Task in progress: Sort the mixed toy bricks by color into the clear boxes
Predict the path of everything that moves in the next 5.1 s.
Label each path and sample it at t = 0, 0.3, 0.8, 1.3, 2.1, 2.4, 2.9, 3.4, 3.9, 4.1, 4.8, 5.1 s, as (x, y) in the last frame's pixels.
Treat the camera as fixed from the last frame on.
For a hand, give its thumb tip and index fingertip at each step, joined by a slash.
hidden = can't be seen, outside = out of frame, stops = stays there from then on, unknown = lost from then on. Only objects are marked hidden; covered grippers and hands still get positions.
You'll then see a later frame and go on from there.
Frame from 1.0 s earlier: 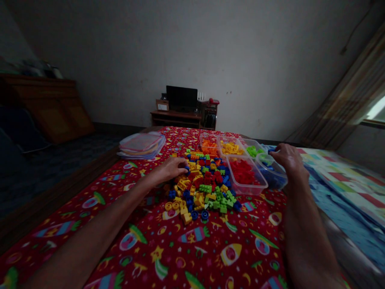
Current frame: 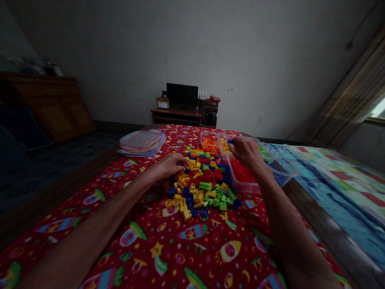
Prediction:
blue toy brick: (230, 142) (269, 147) hidden hidden hidden hidden hidden hidden hidden hidden hidden hidden
blue toy brick: hidden hidden (190, 165) (189, 162) (260, 139) (276, 147) hidden hidden hidden hidden hidden hidden
blue toy brick: hidden hidden hidden hidden (187, 192) (189, 183) (197, 164) (238, 140) (273, 147) hidden hidden hidden
pile of mixed toy bricks: (202, 185) (202, 185) (202, 185) (202, 185) (202, 185) (202, 185) (202, 185) (202, 185) (199, 181) (199, 179) (199, 184) (195, 178)
left hand: (188, 170)/(188, 169) (186, 175)/(188, 174) (189, 168)/(188, 166) (192, 163)/(192, 156) (181, 193)/(186, 190) (186, 186)/(188, 185) (199, 165)/(192, 172) (198, 169)/(196, 171) (233, 240)/(244, 229) (225, 213)/(233, 214) (197, 174)/(204, 170) (222, 189)/(233, 188)
right hand: (231, 146)/(231, 147) (268, 149)/(269, 153) (242, 145)/(239, 144) (206, 162)/(204, 166) (261, 143)/(258, 138) (276, 148)/(272, 145) (199, 166)/(195, 165) (238, 143)/(237, 144) (271, 148)/(271, 144) (260, 145)/(258, 140) (228, 155)/(222, 157) (236, 148)/(232, 151)

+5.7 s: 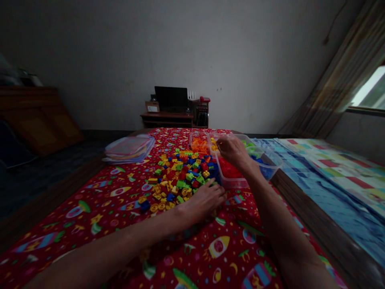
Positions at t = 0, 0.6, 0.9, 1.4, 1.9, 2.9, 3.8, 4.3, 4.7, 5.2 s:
green toy brick: hidden (190, 167) (191, 167) (193, 163) (208, 148) hidden hidden hidden hidden hidden
green toy brick: hidden hidden hidden hidden hidden hidden hidden (187, 163) (218, 143) hidden
pile of mixed toy bricks: (182, 181) (184, 188) stops
left hand: (219, 202)/(224, 200) (191, 169)/(194, 169) (186, 167)/(190, 166) (190, 160)/(186, 152) (182, 154)/(184, 158) (188, 173)/(189, 172) (179, 165)/(176, 170) (184, 165)/(180, 173) (180, 177)/(184, 175) (181, 185)/(186, 176)
right hand: (221, 145)/(219, 148) (208, 158)/(206, 161) (196, 177)/(192, 173) (192, 168)/(189, 161) (209, 152)/(209, 150) (200, 159)/(197, 161) (197, 165)/(191, 165) (191, 168)/(184, 163) (218, 146)/(218, 148) (214, 149)/(212, 149)

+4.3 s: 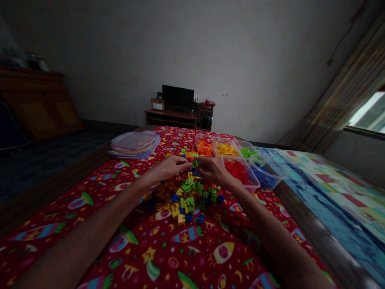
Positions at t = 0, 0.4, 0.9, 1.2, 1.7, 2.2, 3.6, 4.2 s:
green toy brick: (196, 164) (226, 148) hidden hidden hidden hidden hidden hidden
green toy brick: hidden hidden (188, 178) (186, 171) (188, 166) (190, 164) hidden hidden
left hand: (193, 165)/(187, 173) (187, 177)/(191, 175) (187, 186)/(192, 177) (188, 178)/(189, 170) (194, 168)/(194, 162) (195, 167)/(193, 165) (190, 167)/(188, 156) (184, 166)/(187, 160)
right hand: (199, 170)/(192, 164) (226, 150)/(225, 152) (221, 153)/(219, 153) (195, 174)/(191, 170) (193, 176)/(187, 159) (194, 175)/(196, 170) (213, 155)/(212, 157) (191, 179)/(192, 176)

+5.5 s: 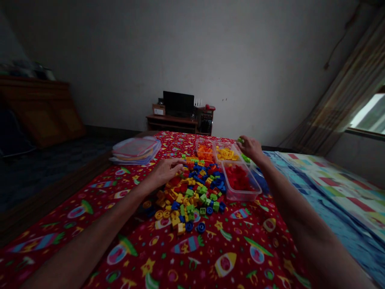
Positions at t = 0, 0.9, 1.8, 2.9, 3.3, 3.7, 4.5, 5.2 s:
left hand: (184, 166)/(187, 165) (180, 177)/(183, 174) (174, 177)/(174, 177) (178, 175)/(177, 173) (181, 175)/(178, 174) (180, 173)/(177, 169) (190, 165)/(186, 173) (175, 172)/(176, 171)
right hand: (238, 144)/(238, 140) (188, 176)/(185, 175) (237, 158)/(235, 162) (232, 160)/(228, 160) (229, 159)/(226, 159) (210, 177)/(208, 179) (203, 167)/(200, 163) (202, 169)/(199, 167)

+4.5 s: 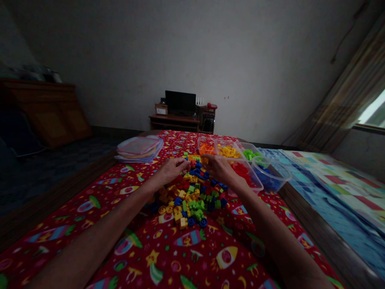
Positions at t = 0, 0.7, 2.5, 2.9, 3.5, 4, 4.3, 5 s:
left hand: (191, 162)/(188, 170) (177, 169)/(178, 168) (188, 162)/(184, 165) (184, 164)/(183, 167) (171, 162)/(173, 158) (175, 169)/(177, 170) (173, 173)/(176, 174) (186, 175)/(188, 173)

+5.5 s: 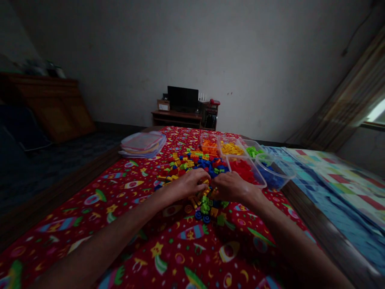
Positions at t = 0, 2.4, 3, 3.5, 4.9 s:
left hand: (205, 184)/(207, 183) (170, 154)/(173, 155) (188, 157)/(189, 155) (185, 159)/(185, 163) (182, 158)/(184, 162)
right hand: (215, 192)/(214, 188) (210, 151)/(210, 157) (195, 155)/(191, 155) (198, 164)/(194, 161) (197, 150)/(194, 152)

